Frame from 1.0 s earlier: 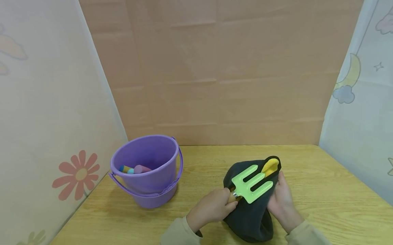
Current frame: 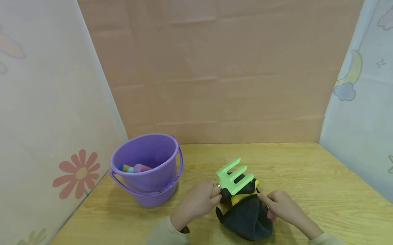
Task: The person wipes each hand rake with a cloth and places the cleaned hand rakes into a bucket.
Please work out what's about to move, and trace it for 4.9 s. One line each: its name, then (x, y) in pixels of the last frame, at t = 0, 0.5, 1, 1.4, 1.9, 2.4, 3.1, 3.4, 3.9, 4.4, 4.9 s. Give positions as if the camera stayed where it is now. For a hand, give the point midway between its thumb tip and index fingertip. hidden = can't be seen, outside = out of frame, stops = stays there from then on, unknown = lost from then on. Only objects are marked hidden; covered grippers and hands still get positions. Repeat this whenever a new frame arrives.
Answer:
green hand rake with wooden handle: (227, 183) (220, 178) (212, 168) (206, 161) (194, 148) (175, 138) (163, 141) (157, 142) (150, 152) (152, 156) (155, 158)
left hand: (218, 200) (211, 191) (204, 180) (199, 175) (185, 162) (166, 153) (156, 153) (151, 156) (141, 161) (145, 161) (150, 161)
right hand: (266, 206) (266, 208) (264, 209) (260, 209) (259, 210) (259, 210) (258, 212) (259, 214) stops

